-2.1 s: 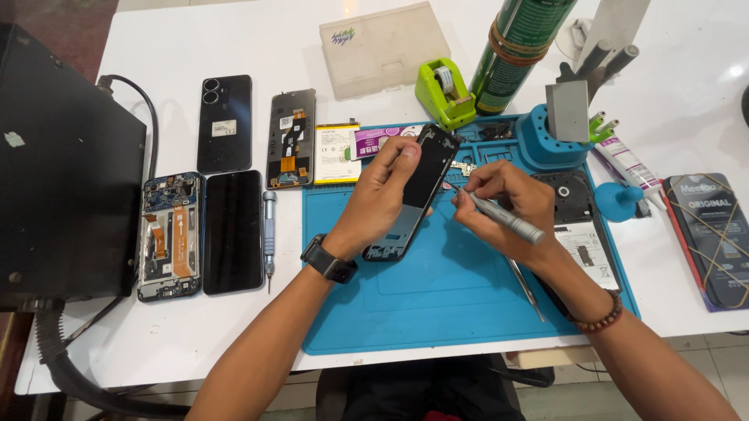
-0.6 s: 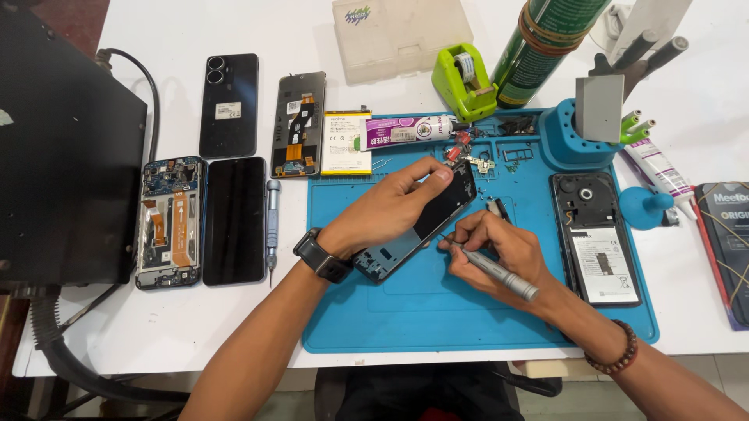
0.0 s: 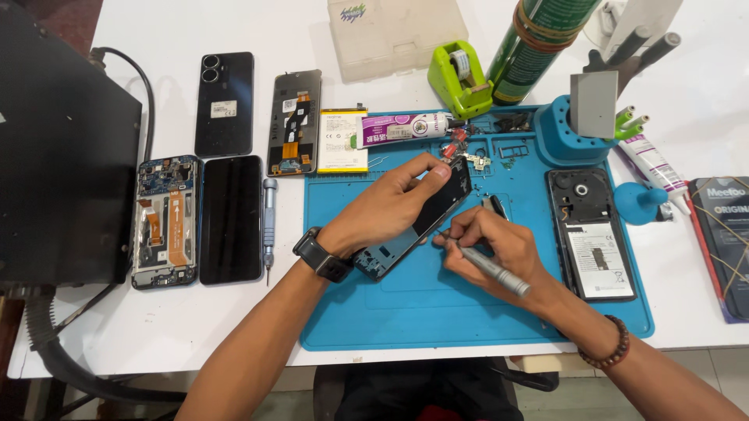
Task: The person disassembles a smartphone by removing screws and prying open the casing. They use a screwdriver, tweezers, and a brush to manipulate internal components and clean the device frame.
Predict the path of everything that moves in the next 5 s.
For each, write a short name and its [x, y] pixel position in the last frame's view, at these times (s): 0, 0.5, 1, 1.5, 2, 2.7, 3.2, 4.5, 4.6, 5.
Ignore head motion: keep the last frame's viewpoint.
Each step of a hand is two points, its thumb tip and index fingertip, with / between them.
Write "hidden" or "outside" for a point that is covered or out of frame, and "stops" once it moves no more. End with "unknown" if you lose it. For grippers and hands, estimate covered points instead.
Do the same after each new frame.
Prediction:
silver precision screwdriver: [487, 265] [493, 259] [512, 240] [503, 247] [457, 308] [437, 310] [439, 310] [442, 305] [461, 289] [465, 281]
right hand: [446, 247]/[467, 243] [445, 244]/[469, 241] [465, 220]/[489, 223] [466, 221]/[490, 222] [413, 295]/[433, 288] [396, 306]/[412, 298] [392, 302]/[414, 299] [403, 291]/[425, 287] [415, 269]/[434, 272] [423, 259]/[443, 262]

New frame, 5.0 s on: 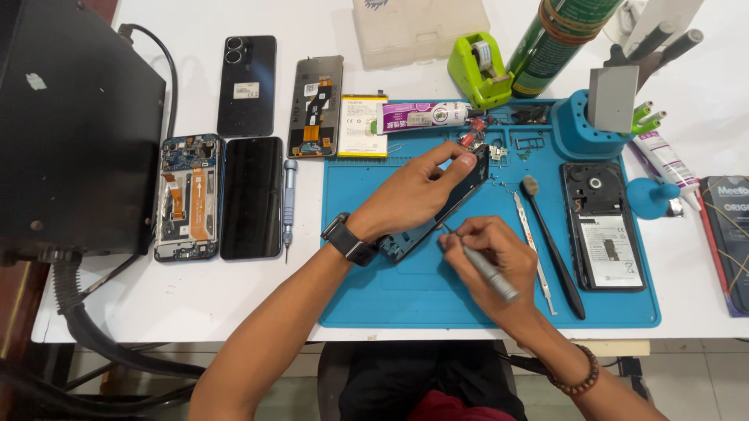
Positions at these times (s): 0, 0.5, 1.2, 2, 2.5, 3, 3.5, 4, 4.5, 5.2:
silver precision screwdriver: [483, 267] [461, 298] [452, 290] [451, 298] [452, 299] [452, 298] [453, 300] [453, 299] [451, 295] [447, 305]
right hand: [442, 244]/[462, 248] [418, 272]/[441, 275] [410, 282]/[428, 280] [408, 287]/[430, 287] [405, 285]/[429, 283] [408, 286]/[428, 286] [409, 284]/[429, 284] [408, 285]/[429, 283] [407, 278]/[434, 280] [404, 289]/[428, 288]

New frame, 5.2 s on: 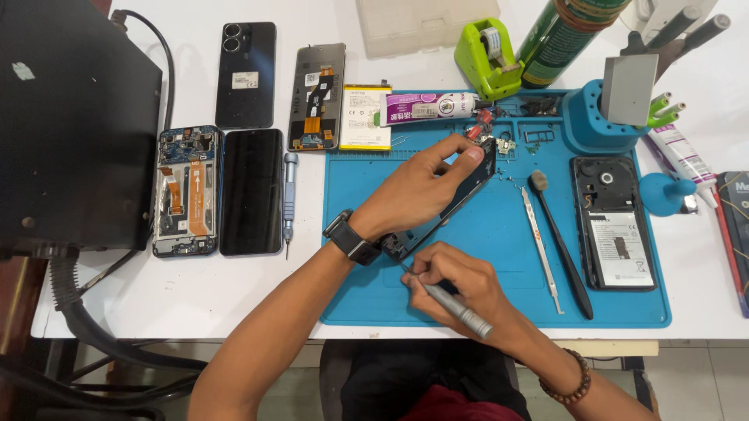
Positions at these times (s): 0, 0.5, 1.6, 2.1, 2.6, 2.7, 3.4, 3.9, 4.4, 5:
black and silver phone frame: [440, 205] [436, 203] [437, 204] [436, 203] [447, 189] [450, 184] [421, 145] [428, 145] [434, 148] [424, 148]
silver precision screwdriver: [451, 304] [441, 315] [455, 304] [485, 289] [482, 254] stops
black toothbrush: [561, 243] [561, 243] [561, 243] [561, 243] [561, 243] [574, 243] [505, 253] [502, 238] [498, 222] [490, 221]
left hand: [480, 155]/[476, 163] [471, 152]/[471, 162] [471, 154]/[472, 162] [470, 152]/[473, 162] [460, 131]/[475, 142] [456, 125]/[474, 134] [396, 74]/[436, 90] [397, 77]/[450, 80] [400, 83]/[443, 80] [405, 91]/[432, 97]
right hand: [406, 286]/[431, 285] [408, 291]/[429, 293] [417, 280]/[435, 283] [457, 260]/[463, 254] [532, 251]/[519, 218] [546, 241]/[545, 214] [521, 252]/[478, 224] [514, 242]/[473, 222] [514, 229]/[472, 213] [508, 227]/[470, 213]

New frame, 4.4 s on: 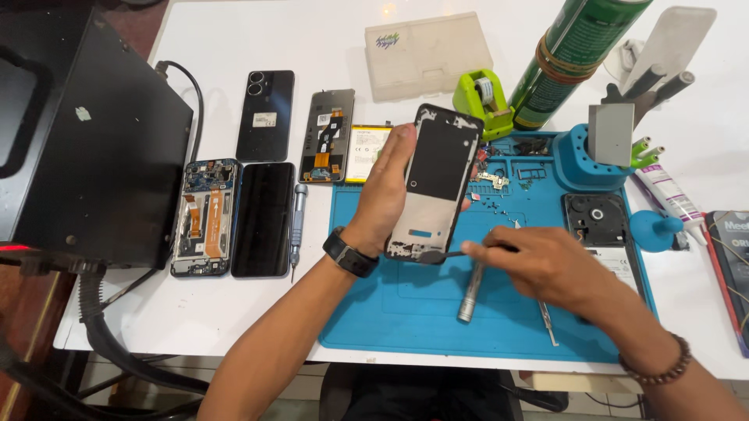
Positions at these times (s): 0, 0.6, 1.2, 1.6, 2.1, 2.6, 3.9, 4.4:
black and silver phone frame: [434, 184] [425, 184] [436, 198] [438, 200] [453, 222] [456, 216] [434, 192] [435, 191]
black toothbrush: [487, 251] [480, 250] [555, 191] [547, 204] [550, 200] [533, 207] [477, 260] [477, 259]
left hand: [404, 128]/[443, 126] [408, 135]/[433, 140] [425, 144]/[457, 150] [429, 149]/[463, 152] [456, 170]/[478, 181] [431, 156]/[468, 173] [415, 146]/[430, 152] [416, 140]/[428, 155]
right hand: [511, 260]/[470, 243] [505, 258]/[469, 244] [557, 202]/[525, 185] [539, 211]/[515, 199] [536, 197]/[517, 184] [512, 219]/[491, 203] [482, 270]/[449, 256] [490, 271]/[451, 253]

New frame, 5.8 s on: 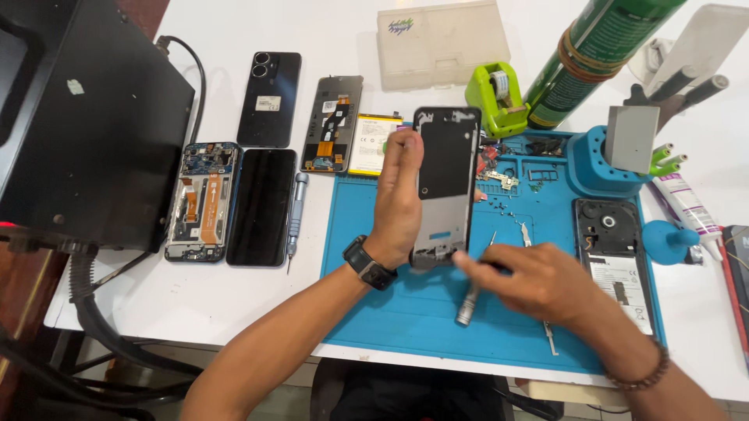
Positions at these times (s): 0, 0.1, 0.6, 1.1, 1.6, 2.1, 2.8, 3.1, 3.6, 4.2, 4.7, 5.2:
black and silver phone frame: [444, 187] [438, 188] [474, 217] [470, 228] [470, 223] [467, 225] [468, 226] [469, 224] [463, 202] [444, 184] [441, 180] [430, 175]
black toothbrush: [483, 265] [482, 266] [541, 204] [557, 202] [577, 203] [559, 201] [563, 201] [539, 211] [499, 232] [497, 246] [491, 255] [480, 257]
left hand: [411, 135]/[427, 136] [409, 141]/[428, 144] [447, 160]/[486, 174] [480, 177]/[498, 187] [471, 171]/[484, 187] [476, 172]/[488, 186] [456, 155]/[501, 186] [444, 151]/[490, 184] [462, 147]/[470, 155] [423, 135]/[444, 131] [411, 138]/[438, 132] [401, 125]/[423, 119]
right hand: [493, 278]/[459, 258] [487, 278]/[458, 260] [518, 218]/[504, 202] [553, 201]/[541, 185] [555, 199]/[550, 178] [554, 203]/[545, 179] [541, 205]/[526, 188] [523, 223]/[504, 207] [492, 254]/[467, 236] [493, 261]/[460, 244] [486, 273]/[454, 250] [489, 273]/[456, 252]

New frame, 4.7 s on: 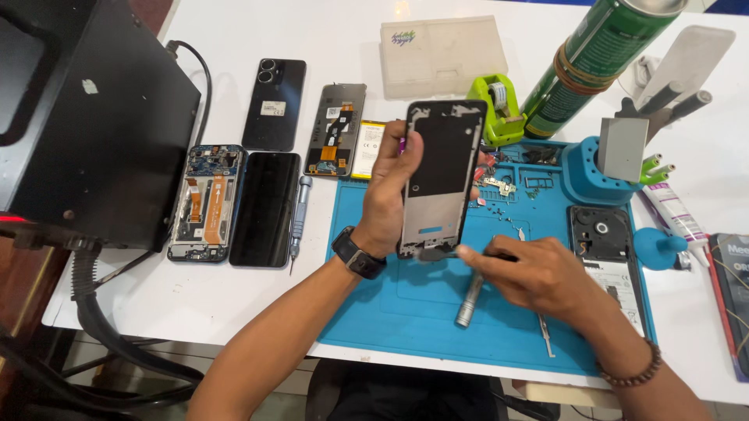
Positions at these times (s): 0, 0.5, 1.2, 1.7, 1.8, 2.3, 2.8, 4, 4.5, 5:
black and silver phone frame: [441, 180] [430, 175] [435, 176] [442, 181] [436, 179] [453, 197] [450, 194] stops
silver precision screwdriver: [474, 287] [474, 287] [474, 287] [474, 287] [474, 284] [467, 277] [459, 270] stops
black toothbrush: [486, 256] [475, 259] [578, 251] [536, 266] stops
left hand: [413, 139]/[438, 134] [403, 126]/[424, 121] [408, 126]/[438, 116] [413, 125]/[473, 123] [398, 122]/[468, 124] [439, 156]/[448, 166] [441, 149]/[454, 160] [437, 154]/[452, 162] [436, 149]/[450, 160] [433, 149]/[447, 162]
right hand: [482, 273]/[452, 249] [485, 273]/[453, 251] [572, 242]/[578, 229] [515, 280]/[477, 258] [513, 281]/[479, 259] [421, 272]/[438, 266] [413, 263]/[435, 258] [416, 265]/[438, 261] [415, 262]/[437, 260] [416, 265]/[431, 260]

